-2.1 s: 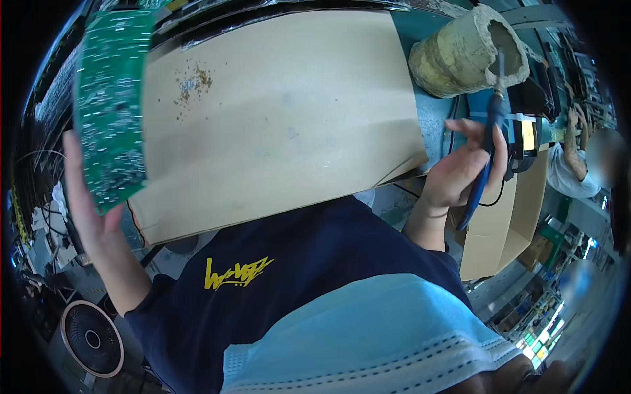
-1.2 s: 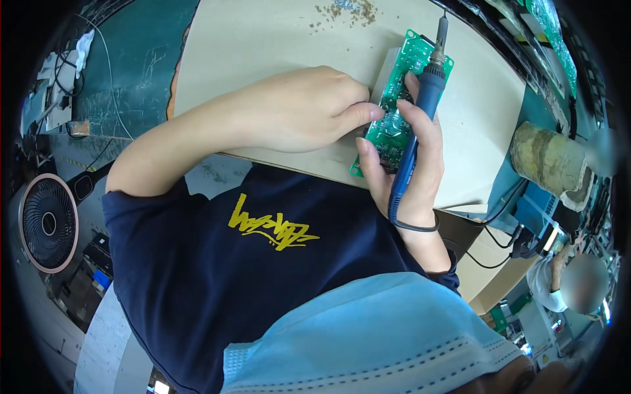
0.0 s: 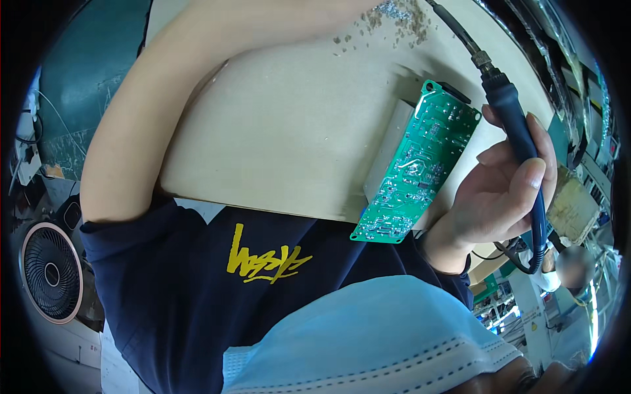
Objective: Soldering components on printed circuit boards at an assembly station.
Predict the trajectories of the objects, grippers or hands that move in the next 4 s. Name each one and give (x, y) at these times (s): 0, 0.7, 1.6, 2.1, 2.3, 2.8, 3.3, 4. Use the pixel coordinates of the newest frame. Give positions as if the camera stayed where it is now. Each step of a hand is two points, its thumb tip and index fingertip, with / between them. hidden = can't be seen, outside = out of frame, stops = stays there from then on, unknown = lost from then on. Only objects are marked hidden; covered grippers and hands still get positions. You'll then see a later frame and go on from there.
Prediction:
blue soldering iron: (506, 106) (498, 104) (495, 102) (494, 101) (499, 104) (517, 152) (512, 218) (478, 240)
green circuit board: (421, 165) (421, 165) (421, 165) (421, 165) (421, 165) (421, 165) (412, 127) (432, 153)
thin solder wire: (65, 126) (88, 101) (92, 100) (86, 100) (78, 106) (55, 224) (116, 239) (366, 332)
left hand: outside outside outside outside outside (419, 24)/(397, 23) (372, 221)/(409, 196) (456, 143)/(460, 140)
right hand: (543, 171)/(527, 108) (534, 168)/(516, 109) (531, 167)/(512, 110) (527, 166)/(507, 110) (530, 169)/(514, 106) (541, 220)/(538, 158) (518, 268)/(531, 226) (480, 299)/(487, 269)

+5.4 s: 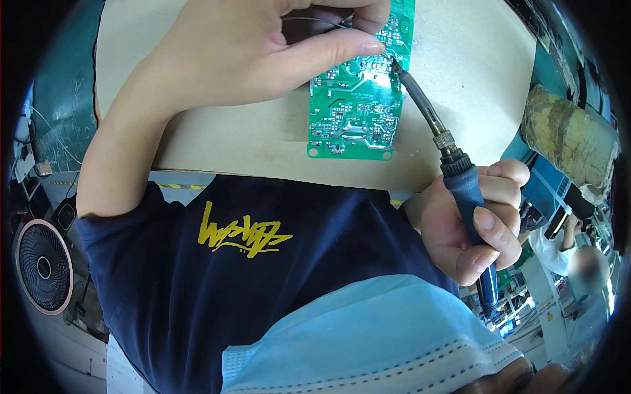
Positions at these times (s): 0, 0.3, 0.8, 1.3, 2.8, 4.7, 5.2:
blue soldering iron: (460, 179) (461, 180) (469, 184) (467, 185) (509, 88) (524, 113) (524, 104)
green circuit board: (362, 77) (362, 74) (362, 75) (362, 74) (359, 64) hidden hidden
left hand: (367, 44)/(355, 35) (356, 47)/(348, 35) (358, 44)/(350, 35) (368, 44)/(356, 30) outside unknown
right hand: (483, 269)/(483, 217) (484, 269)/(482, 217) (487, 272)/(487, 224) (482, 275)/(483, 229) (469, 177)/(505, 96) (506, 179)/(520, 136) (515, 170)/(525, 125)

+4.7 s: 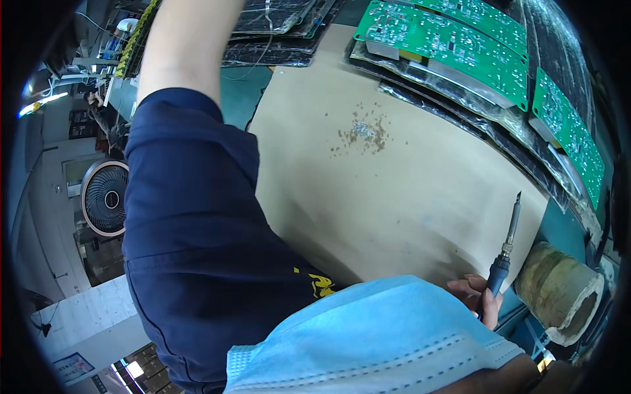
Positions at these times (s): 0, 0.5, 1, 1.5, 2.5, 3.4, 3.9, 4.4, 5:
blue soldering iron: (499, 271) (498, 265) (490, 276) (533, 345) (412, 230) (449, 185) (436, 178) (422, 176) (402, 171)
green circuit board: hidden hidden hidden (306, 141) (393, 243) (381, 228) stops
thin solder wire: (264, 49) (264, 49) (264, 49) (264, 49) (195, 138) (191, 124) stops
left hand: outside outside outside (263, 108)/(297, 113) (370, 233)/(366, 230) (368, 104)/(362, 103) (365, 107)/(359, 106) (363, 109)/(358, 111) (365, 110)/(357, 112)
right hand: (469, 318)/(489, 288) (473, 311)/(495, 280) (465, 322)/(485, 290) (511, 350)/(535, 343) (349, 276)/(378, 242) (471, 224)/(473, 177) (450, 213)/(455, 177) (430, 211)/(437, 181) (399, 195)/(422, 173)

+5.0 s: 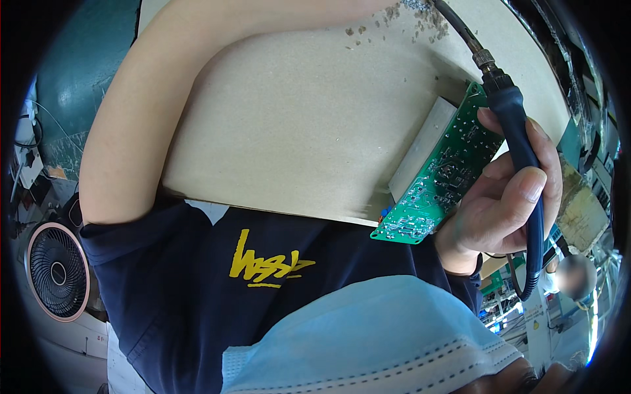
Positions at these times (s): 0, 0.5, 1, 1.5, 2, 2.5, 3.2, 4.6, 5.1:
blue soldering iron: (507, 104) (504, 103) (499, 99) (502, 102) (538, 226) (511, 245) (479, 250) (478, 251) (488, 252)
green circuit board: (442, 169) (442, 169) (442, 169) (442, 169) (441, 171) (453, 124) (447, 154) (441, 153) (440, 152)
thin solder wire: (57, 126) (56, 129) (54, 129) (51, 131) (51, 200) (96, 212) (140, 244) (111, 218) (103, 209)
left hand: outside outside outside outside (384, 200)/(420, 172) (404, 203)/(449, 184) (458, 141)/(470, 150) (456, 147)/(469, 153) (455, 142)/(469, 149)
right hand: (539, 176)/(522, 107) (536, 175)/(519, 106) (530, 171)/(516, 102) (532, 176)/(519, 105) (525, 293)/(548, 240) (498, 302)/(511, 273) (467, 303)/(476, 274) (470, 305)/(479, 276) (478, 307)/(488, 280)

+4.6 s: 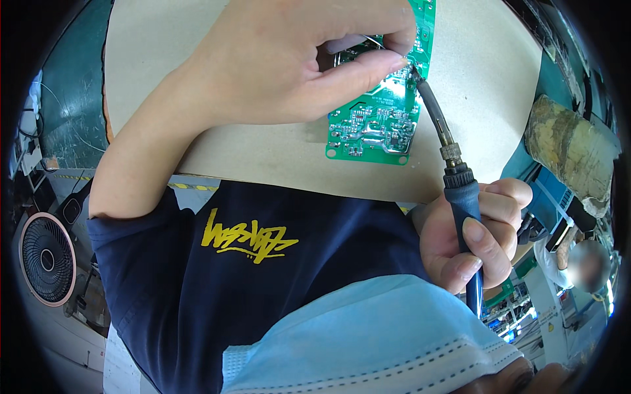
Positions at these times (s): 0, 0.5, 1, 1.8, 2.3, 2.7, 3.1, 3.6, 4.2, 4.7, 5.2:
blue soldering iron: (460, 192) (476, 198) (459, 194) (469, 201) (511, 114) (457, 101) (539, 144) (526, 132) (529, 130) (525, 123) (521, 126)
green circuit board: (383, 83) (382, 83) (378, 83) (375, 80) (372, 71) (353, 62) (366, 30) hidden hidden hidden hidden
thin solder wire: (69, 118) (68, 118) (69, 118) (66, 119) (63, 119) (55, 120) (53, 112) hidden hidden hidden hidden
left hand: (384, 58)/(392, 52) (382, 54)/(390, 48) (378, 54)/(390, 51) (374, 54)/(387, 47) outside (330, 23)/(298, 23) (294, 73)/(277, 16) unknown
right hand: (465, 272)/(469, 227) (479, 278)/(486, 234) (463, 273)/(463, 233) (468, 286)/(474, 244) (485, 230)/(520, 133) (416, 180)/(446, 106) (502, 189)/(536, 145) (471, 163)/(518, 147) (486, 174)/(526, 144) (484, 166)/(525, 139) (482, 166)/(522, 143)

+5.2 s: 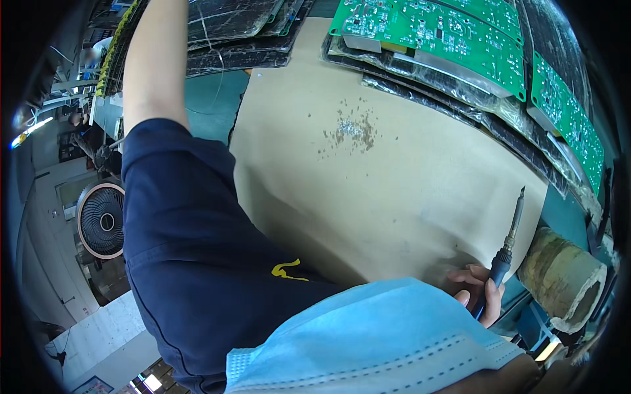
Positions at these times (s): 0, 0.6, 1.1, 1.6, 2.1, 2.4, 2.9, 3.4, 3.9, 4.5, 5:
blue soldering iron: (500, 266) (508, 308) (520, 350) (412, 229) (381, 208) (425, 212) (438, 186) (351, 187) (344, 187) stops
green circuit board: hidden outside (294, 155) (392, 245) (362, 236) (355, 238) stops
thin solder wire: (219, 61) (188, 118) (170, 165) (177, 170) (165, 174) (165, 158) (253, 146) (242, 151) stops
left hand: outside outside (234, 128)/(274, 130) (378, 216)/(380, 242) (337, 144)/(348, 116) (343, 95)/(345, 89) (339, 99)/(329, 99) (313, 121)/(304, 118) (314, 119)/(308, 121) (316, 116)/(308, 119) (314, 117)/(304, 118)
right hand: (464, 294)/(495, 279) (470, 342)/(505, 318) (480, 366)/(512, 353) (345, 278)/(384, 237) (343, 244)/(354, 215) (411, 270)/(447, 208) (460, 240)/(465, 174) (347, 226)/(370, 189) (338, 229)/(359, 189) (339, 228)/(354, 194) (340, 230)/(353, 195)

